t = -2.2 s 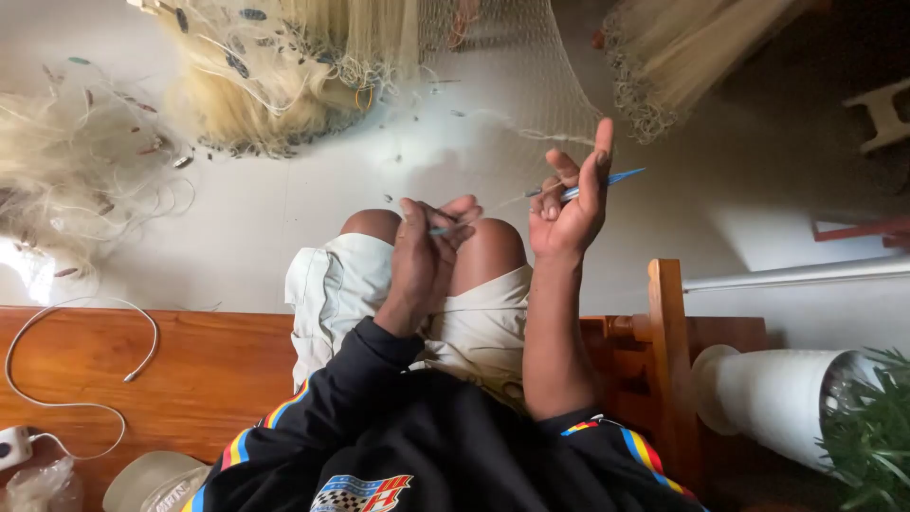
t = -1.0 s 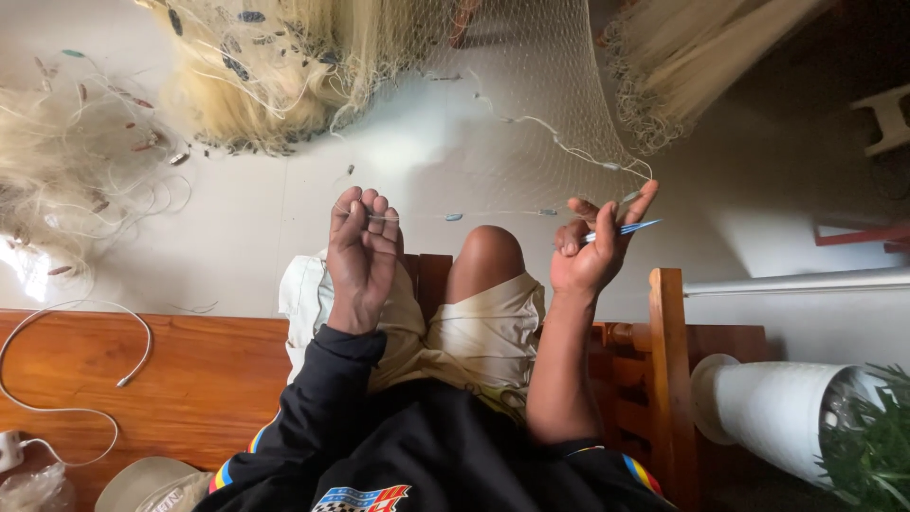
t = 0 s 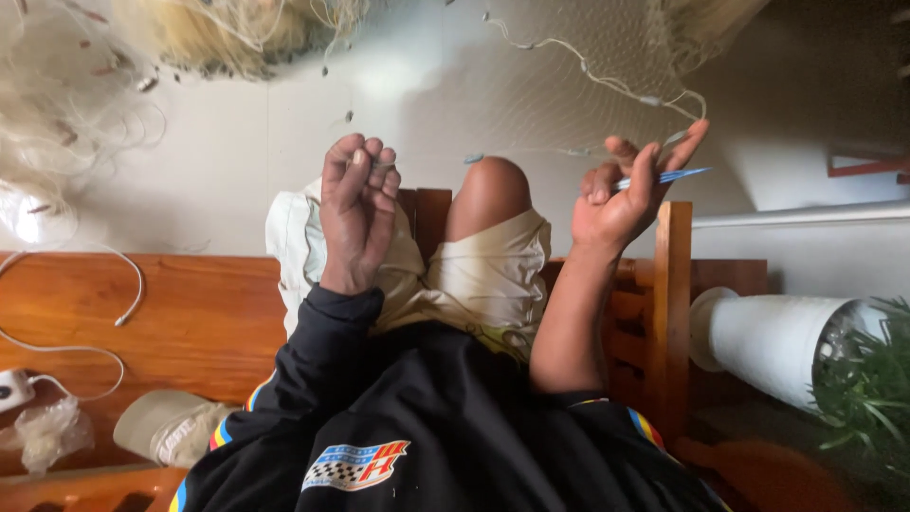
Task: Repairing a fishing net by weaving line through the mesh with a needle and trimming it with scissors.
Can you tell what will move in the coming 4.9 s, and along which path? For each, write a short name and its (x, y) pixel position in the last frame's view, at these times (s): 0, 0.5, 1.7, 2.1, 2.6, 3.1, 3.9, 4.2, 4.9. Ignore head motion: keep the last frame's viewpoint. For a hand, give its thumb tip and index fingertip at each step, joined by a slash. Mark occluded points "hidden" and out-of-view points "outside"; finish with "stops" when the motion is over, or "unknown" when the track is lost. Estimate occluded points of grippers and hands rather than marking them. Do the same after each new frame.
blue netting needle: (661, 178) (665, 176) (667, 189) (663, 185) (660, 187) (659, 187) (550, 246) (516, 329) (522, 341)
fishing net with small weights: (555, 78) (553, 100) (575, 90) (568, 104) (562, 108) (561, 110) (343, 107) (243, 106) (354, 73)
left hand: (360, 156)/(357, 142) (381, 167)/(382, 150) (423, 88)/(441, 75) (397, 130)/(416, 119) (407, 150)/(417, 130) (404, 169)/(404, 127) (372, 135)/(383, 115) (242, 129)/(259, 122) (308, 131)/(330, 144)
right hand: (673, 138)/(658, 118) (666, 142)/(694, 124) (660, 163)/(645, 135) (659, 157)/(639, 133) (660, 158)/(636, 140) (657, 157)/(631, 142) (520, 256)/(522, 252) (516, 347)/(513, 328) (519, 363)/(504, 328)

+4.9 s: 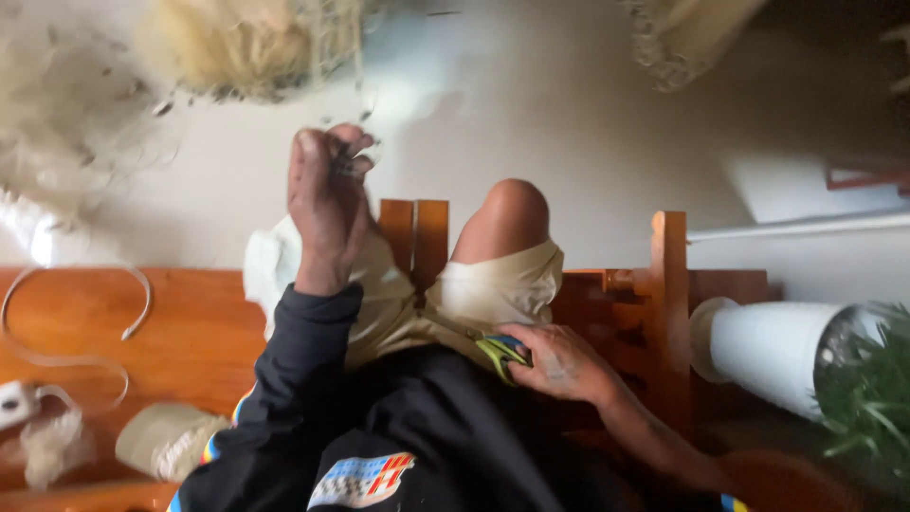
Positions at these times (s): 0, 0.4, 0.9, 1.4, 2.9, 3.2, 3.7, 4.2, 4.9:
blue netting needle: (512, 344) (537, 190) (454, 155) (448, 165) (446, 175) (448, 172) (464, 176) (455, 192) (449, 197)
green-handled scissors: (496, 351) (509, 161) (413, 141) (399, 153) (385, 179) (382, 176) (400, 175) (390, 193) (381, 199)
fishing net with small weights: (348, 85) (376, 74) (273, 108) (293, 113) (269, 178) (270, 170) (275, 166) (312, 164) (317, 171)
left hand: (305, 138)/(326, 151) (353, 130)/(340, 144) (288, 162)/(280, 167) (317, 163)/(301, 180) (251, 216)/(272, 206) (242, 210)/(261, 209) (243, 201)/(260, 195) (301, 208)/(322, 199) (323, 216)/(341, 202)
right hand: (509, 365)/(495, 331) (496, 194)/(517, 143) (429, 158)/(430, 121) (428, 162)/(418, 128) (424, 175)/(413, 140) (424, 175)/(413, 139) (439, 181)/(432, 141) (435, 186)/(425, 154) (428, 190)/(420, 163)

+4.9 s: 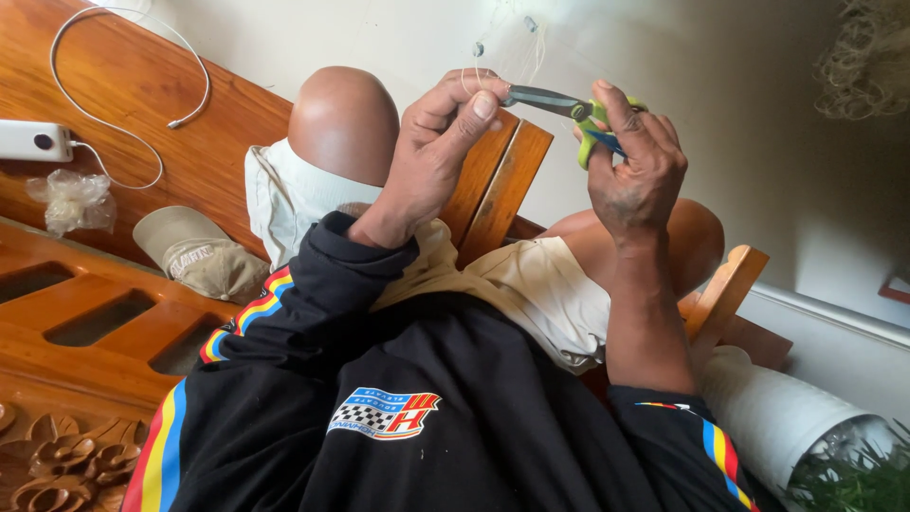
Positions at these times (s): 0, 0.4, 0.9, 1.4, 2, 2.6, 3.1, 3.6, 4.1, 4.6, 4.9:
blue netting needle: (607, 141) (603, 144) (601, 138) hidden hidden (712, 145) (711, 126) (716, 125) (843, 165) (854, 195) (855, 219)
green-handled scissors: (580, 111) (579, 115) (569, 124) (462, 156) (493, 167) (500, 187) stops
fishing net with small weights: (506, 43) (509, 44) (481, 21) (582, 25) (721, 33) (607, 24) (642, 44) (615, 6) outside outside outside
left hand: (488, 101)/(510, 93) (488, 100)/(508, 95) (458, 72)/(480, 68) (562, 101)/(571, 87) (701, 204)/(720, 142) (609, 144)/(620, 98) (639, 194)/(636, 118) (607, 137)/(595, 113) (571, 131)/(568, 99) (562, 130)/(557, 101) (563, 133)/(557, 110)
right hand: (583, 122)/(601, 86) (578, 125)/(596, 90) (572, 150)/(575, 111) (512, 200)/(509, 194) (574, 153)/(574, 155) (733, 137)/(705, 134) (734, 121)/(696, 117) (747, 114)/(720, 108) (855, 174)/(837, 141) (875, 198)/(850, 174) (901, 223)/(878, 197)

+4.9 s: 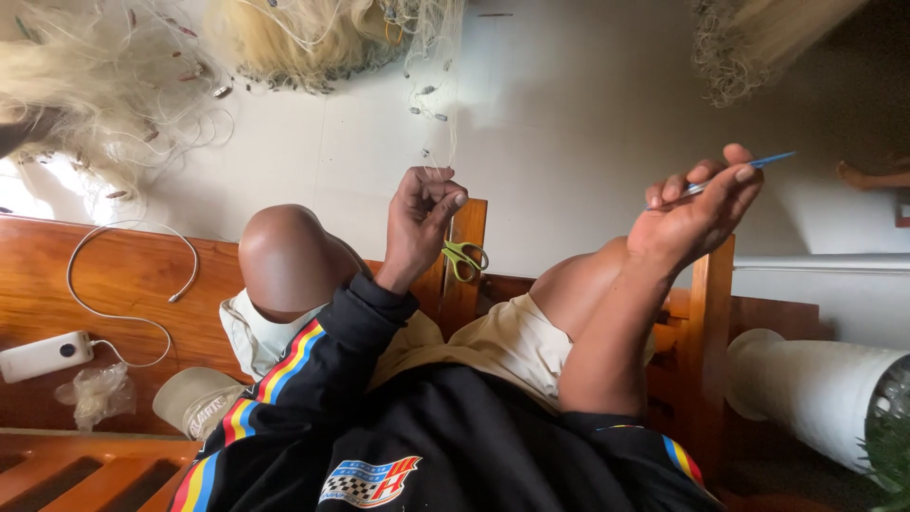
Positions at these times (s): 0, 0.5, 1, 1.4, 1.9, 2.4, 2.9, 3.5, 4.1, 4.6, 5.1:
blue netting needle: (719, 179) (572, 182) (453, 238) (475, 229) (486, 216) (471, 235) (488, 249) (462, 244) (535, 223) (511, 235) (511, 291)
fishing net with small weights: (434, 97) (428, 96) (404, 114) (406, 124) (398, 146) (413, 156) (360, 186) (368, 192) (438, 181) (438, 195) (415, 214)
left hand: (462, 194)/(451, 178) (448, 202)/(437, 177) (427, 232)/(408, 199) (431, 236)/(410, 197) (426, 231)/(405, 197) (440, 243)/(422, 208) (365, 241)/(359, 227) (383, 255)/(375, 246) (408, 231)/(418, 231) (447, 261)/(431, 256) (436, 270)/(425, 266)
right hand: (750, 170)/(729, 156) (567, 181)/(577, 169) (442, 237)/(430, 223) (455, 230)/(448, 222) (463, 213)/(458, 207) (447, 238)/(442, 229) (446, 242)/(447, 245) (424, 259)/(421, 251) (504, 218)/(501, 214) (475, 233)/(478, 231) (458, 270)/(463, 266)

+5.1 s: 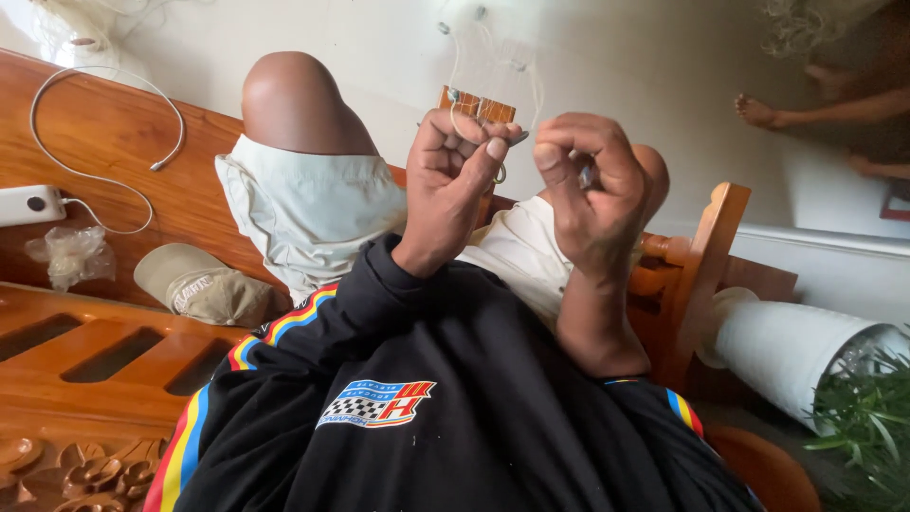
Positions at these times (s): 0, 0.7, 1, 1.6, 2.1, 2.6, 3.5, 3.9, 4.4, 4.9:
blue netting needle: (586, 175) (556, 194) (564, 198) (573, 201) (563, 185) (545, 168) (589, 123) (564, 125) (540, 92) (512, 268)
fishing net with small weights: (491, 68) (464, 79) (478, 88) (483, 89) (488, 76) (519, 76) (563, 54) (551, 56) (526, 45) (506, 47)
left hand: (498, 145)/(484, 139) (476, 165)/(462, 156) (485, 170)/(473, 158) (492, 171)/(479, 159) (493, 160)/(475, 152) (533, 172)/(511, 162) (577, 137)/(562, 134) (561, 144)/(532, 129) (547, 125)/(524, 118) (514, 114)/(492, 110)
right hand: (530, 142)/(535, 140) (503, 162)/(502, 159) (506, 166)/(507, 162) (511, 168)/(513, 166) (583, 177)/(539, 147) (568, 163)/(546, 177) (621, 168)/(625, 85) (561, 147)/(597, 83) (542, 110)/(551, 83) (526, 263)/(519, 256)

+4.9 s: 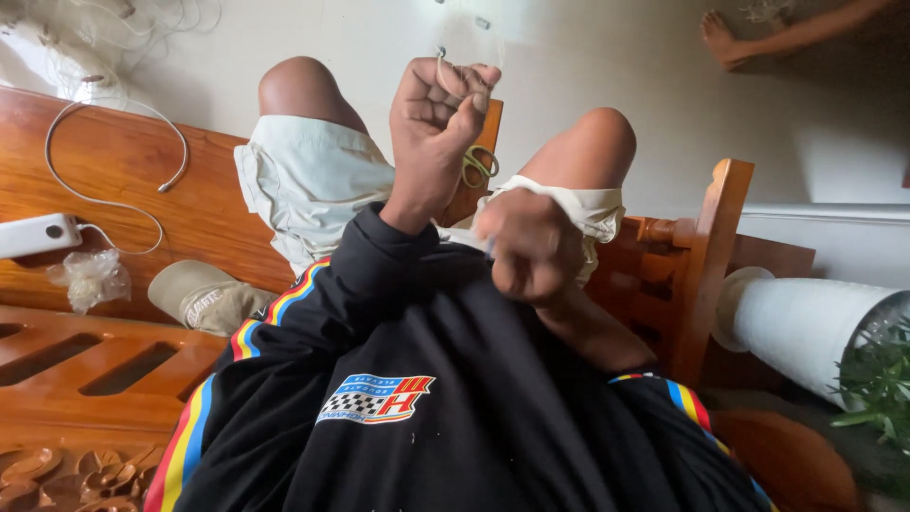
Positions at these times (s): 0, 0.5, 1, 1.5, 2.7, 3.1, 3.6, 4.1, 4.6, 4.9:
blue netting needle: (491, 249) (508, 126) (613, 209) (513, 185) hidden (514, 244) (464, 104) (441, 95) (709, 23) (530, 48)
fishing net with small weights: (464, 31) (478, 44) (473, 51) (460, 59) (416, 48) (414, 50) (414, 43) (421, 33) (405, 33) (377, 31)
left hand: (479, 97)/(458, 95) (489, 115)/(465, 111) (480, 112)/(462, 111) (465, 102)/(448, 101) (415, 102)/(409, 97) (408, 109)/(411, 112) (391, 84)/(402, 106) (409, 85)/(412, 113) (390, 81)/(410, 94) (367, 76)/(378, 91)
right hand: (504, 244)/(497, 237) (521, 134)/(532, 133) (606, 181)/(606, 179) (493, 187)/(486, 210) (485, 233)/(476, 225) (480, 275)/(480, 225) (472, 99)/(470, 86) (448, 115)/(451, 66) (672, 55)/(714, 3) (484, 83)/(513, 40)

